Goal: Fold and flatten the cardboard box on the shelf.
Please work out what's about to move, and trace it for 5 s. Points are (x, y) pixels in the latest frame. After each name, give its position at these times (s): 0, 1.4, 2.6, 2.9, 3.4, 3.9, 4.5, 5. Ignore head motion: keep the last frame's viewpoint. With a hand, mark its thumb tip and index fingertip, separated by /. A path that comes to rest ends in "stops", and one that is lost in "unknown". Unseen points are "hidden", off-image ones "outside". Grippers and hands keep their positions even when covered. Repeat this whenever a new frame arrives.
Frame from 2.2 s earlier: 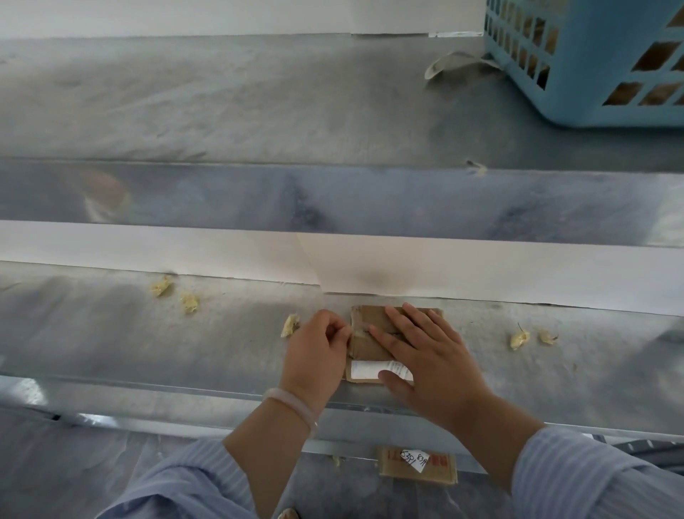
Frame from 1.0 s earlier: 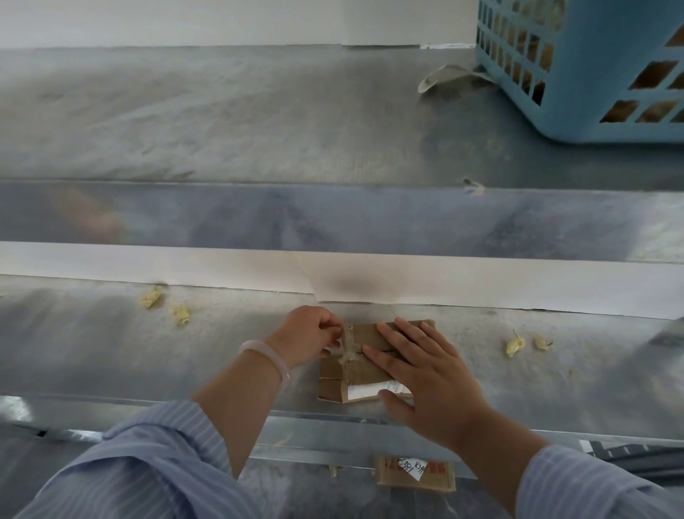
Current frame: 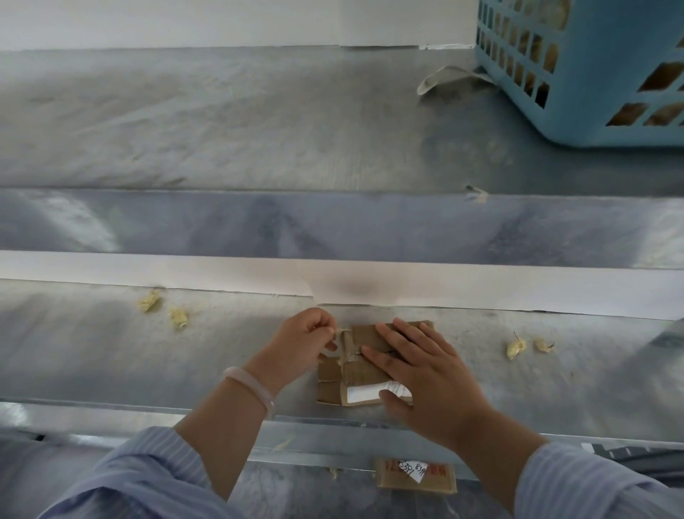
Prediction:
small brown cardboard box with white label: (384, 363) (385, 364) (387, 362) (390, 362) (389, 361) (387, 362) (392, 356) (391, 351)
left hand: (328, 328)/(335, 335) (346, 339)/(346, 341) (391, 356)/(393, 325) (401, 361)/(390, 333) (400, 358)/(391, 330) (397, 357)/(391, 328) (404, 349)/(393, 321) (409, 344)/(396, 311)
right hand: (382, 391)/(367, 348) (384, 395)/(368, 349) (433, 363)/(424, 336) (431, 383)/(428, 381) (433, 370)/(434, 378) (433, 372)/(432, 385) (440, 378)/(439, 372) (442, 357)/(440, 363)

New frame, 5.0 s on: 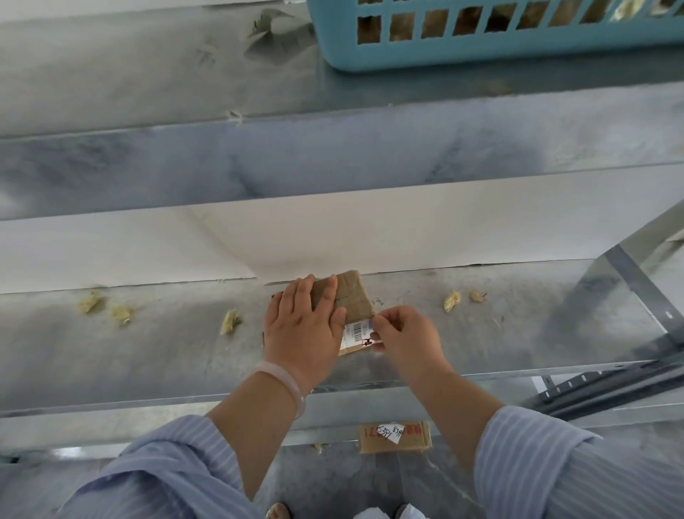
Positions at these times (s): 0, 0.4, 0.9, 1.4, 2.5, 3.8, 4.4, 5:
small brown cardboard box with white label: (326, 317) (323, 327) (326, 334) (325, 337) (327, 329) (326, 327) (331, 325) (331, 323)
small scrap of clear tape: hidden hidden hidden hidden hidden (366, 308) (374, 297) (374, 297)
left hand: (339, 307)/(330, 279) (329, 323)/(331, 297) (323, 335)/(335, 299) (319, 317)/(328, 301) (335, 308)/(331, 284) (340, 300)/(332, 279) (342, 308)/(327, 264) (348, 304)/(327, 264)
right hand: (375, 317)/(374, 322) (374, 303)/(365, 307) (368, 310)/(362, 309) (362, 315)/(366, 318) (374, 290)/(370, 296) (377, 319)/(371, 337) (375, 328)/(376, 326) (378, 325)/(378, 320)

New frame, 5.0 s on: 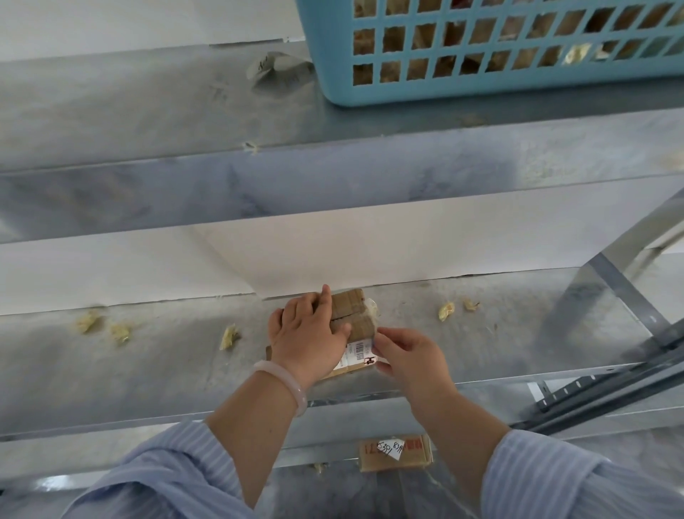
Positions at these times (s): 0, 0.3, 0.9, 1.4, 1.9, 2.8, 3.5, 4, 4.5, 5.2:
small brown cardboard box with white label: (329, 335) (328, 335) (330, 336) (331, 332) (332, 329) (339, 336) (342, 343) stops
small scrap of clear tape: (371, 308) (371, 308) (371, 308) (371, 308) (371, 308) hidden (382, 315) (387, 328) (389, 330) (392, 333)
left hand: (346, 316)/(324, 277) (346, 316)/(324, 278) (348, 316)/(326, 276) (347, 309)/(322, 274) (348, 306)/(322, 272) (356, 331)/(334, 289) (355, 346)/(344, 309) (358, 343)/(347, 298) stops
right hand: (375, 335)/(375, 330) (375, 335)/(375, 334) (376, 336)/(369, 341) (376, 330)/(377, 326) (370, 335)/(372, 335) (390, 317)/(381, 314) (377, 311)/(376, 316) (386, 323)/(387, 311) (407, 340)/(408, 347) (401, 326)/(390, 326)

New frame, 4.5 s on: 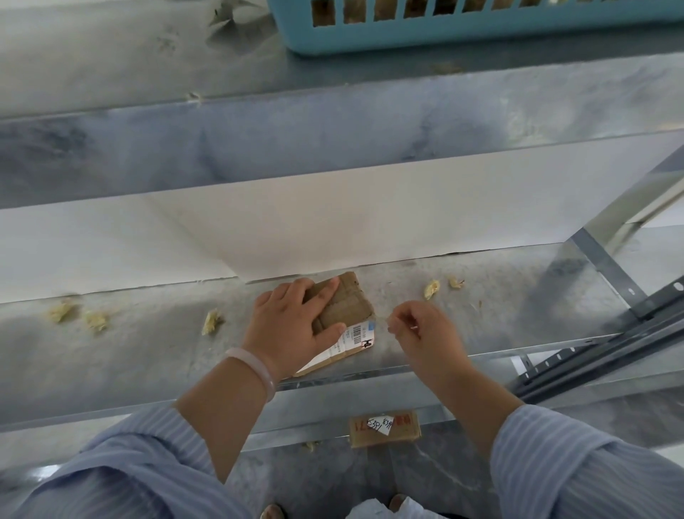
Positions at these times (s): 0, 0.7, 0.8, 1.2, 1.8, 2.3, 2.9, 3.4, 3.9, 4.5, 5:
small scrap of clear tape: (372, 308) (375, 311) (374, 310) (372, 309) (376, 316) (379, 326) (373, 319) (400, 324) (411, 318) (424, 312) (424, 312)
left hand: (342, 323)/(331, 279) (341, 323)/(331, 279) (340, 323)/(331, 280) (340, 322)/(331, 279) (340, 324)/(332, 278) (340, 324)/(331, 279) (340, 323)/(331, 279) (339, 323)/(330, 283) (335, 329)/(336, 285) (333, 328)/(302, 275) (349, 313)/(345, 288)
right hand: (392, 318)/(392, 326) (385, 305)/(374, 305) (380, 304)/(369, 304) (375, 299)/(373, 308) (382, 309)/(380, 312) (379, 318)/(385, 316) (374, 315)/(381, 300) (410, 328)/(400, 319) (409, 295)/(404, 293) (369, 323)/(358, 312) (382, 303)/(381, 308)

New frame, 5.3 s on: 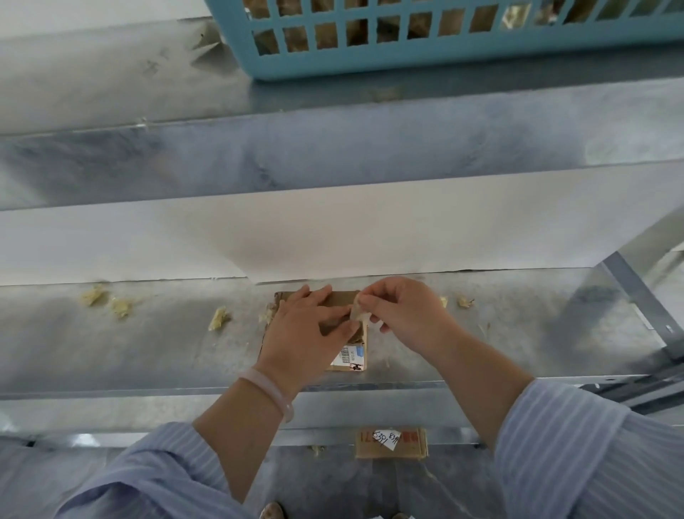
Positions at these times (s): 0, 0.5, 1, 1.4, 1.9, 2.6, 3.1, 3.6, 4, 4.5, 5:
long strip of clear tape: (358, 307) (346, 304) (327, 305) (320, 308) (307, 310) (336, 314) (312, 312) (303, 304) (319, 313) stops
left hand: (353, 318)/(358, 306) (353, 306)/(353, 315) (319, 298)/(321, 318) (309, 294)/(307, 309) (282, 296)/(280, 303) (331, 306)/(326, 292) (297, 300)/(305, 294) (288, 303)/(296, 298) (323, 320)/(334, 298) (312, 318)/(311, 325) (320, 317)/(316, 308)
right hand: (361, 297)/(357, 303) (350, 302)/(354, 282) (345, 342)/(347, 300) (347, 341)/(345, 307) (347, 340)/(348, 317) (346, 343)/(335, 320) (348, 339)/(345, 313) (334, 337)/(324, 317) (336, 337)/(327, 328) (335, 338)/(323, 319) (333, 338)/(329, 309)

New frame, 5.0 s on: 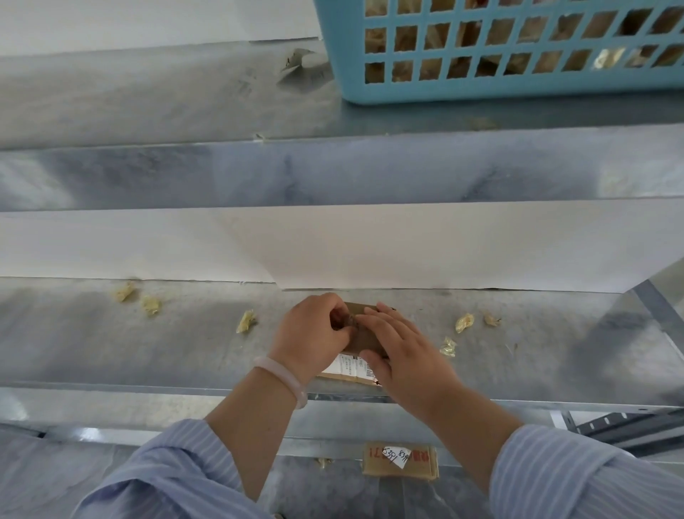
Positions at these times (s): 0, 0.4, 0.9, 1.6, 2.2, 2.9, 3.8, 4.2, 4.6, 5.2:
long strip of clear tape: (349, 322) (339, 317) (334, 321) (316, 319) (300, 309) (294, 313) (297, 318) (299, 325) (296, 337) (281, 323)
left hand: (352, 327)/(348, 317) (329, 315)/(327, 313) (326, 321)/(330, 322) (310, 311)/(310, 315) (292, 315)/(301, 310) (297, 313)/(299, 308) (294, 322)/(294, 318) (291, 325)/(299, 321) (293, 345)/(291, 337) (263, 306)/(258, 293)
right hand: (364, 348)/(359, 319) (365, 346)/(363, 322) (364, 346)/(363, 325) (352, 343)/(347, 320) (352, 345)/(347, 321) (353, 345)/(346, 320) (347, 347)/(347, 320) (347, 345)/(348, 320) (348, 345)/(348, 320) (349, 346)/(365, 318)

